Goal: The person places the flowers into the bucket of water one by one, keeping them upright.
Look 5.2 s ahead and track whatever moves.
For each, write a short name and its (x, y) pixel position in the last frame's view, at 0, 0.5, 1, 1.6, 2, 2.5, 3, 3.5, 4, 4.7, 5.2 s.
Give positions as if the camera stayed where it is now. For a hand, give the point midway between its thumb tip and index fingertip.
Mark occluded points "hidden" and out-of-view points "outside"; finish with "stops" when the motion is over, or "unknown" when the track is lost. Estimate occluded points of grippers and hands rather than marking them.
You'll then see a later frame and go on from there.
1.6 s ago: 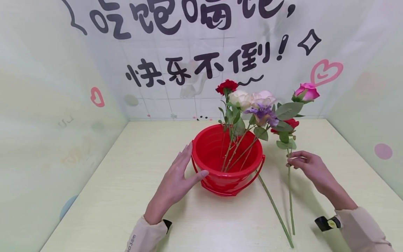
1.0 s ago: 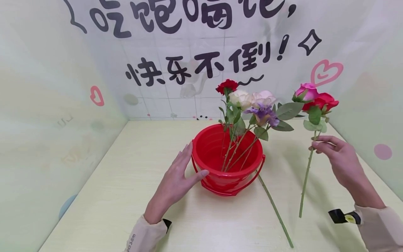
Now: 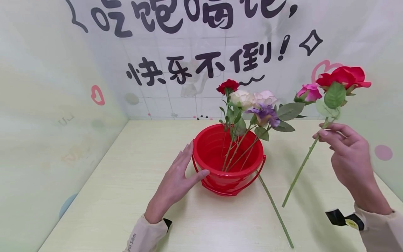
red rose with stem: (323, 128) (318, 123) (314, 119) (296, 124) (283, 130) (272, 133) (267, 136) (266, 138) stops
right hand: (315, 132) (308, 124) (304, 119) (283, 125) (271, 131) (260, 138) (255, 140) (253, 142) (254, 141) (255, 141) (262, 146)

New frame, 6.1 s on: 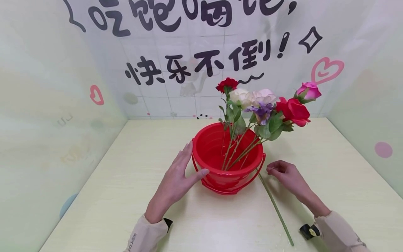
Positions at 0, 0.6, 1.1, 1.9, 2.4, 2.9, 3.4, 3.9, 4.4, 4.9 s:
white rose with stem: (263, 181) (263, 181) (264, 181) (262, 181) (263, 182) (267, 179) (275, 170) (290, 163) (306, 155) (322, 145)
right hand: (262, 169) (257, 176) (255, 176) (252, 177) (253, 178) (257, 177) (267, 168) (281, 159) (296, 149) (314, 140)

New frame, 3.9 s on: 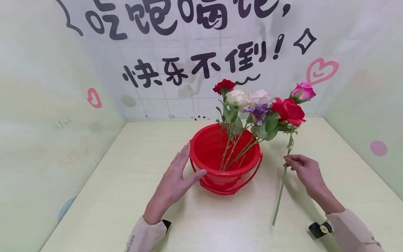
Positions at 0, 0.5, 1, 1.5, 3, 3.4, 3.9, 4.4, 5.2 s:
white rose with stem: (286, 162) (302, 154) (317, 144) (317, 131) (296, 108) (296, 110) (282, 120) (274, 127) (267, 136)
right hand: (278, 158) (293, 148) (309, 139) (307, 131) (286, 109) (284, 111) (270, 121) (264, 130) (254, 140)

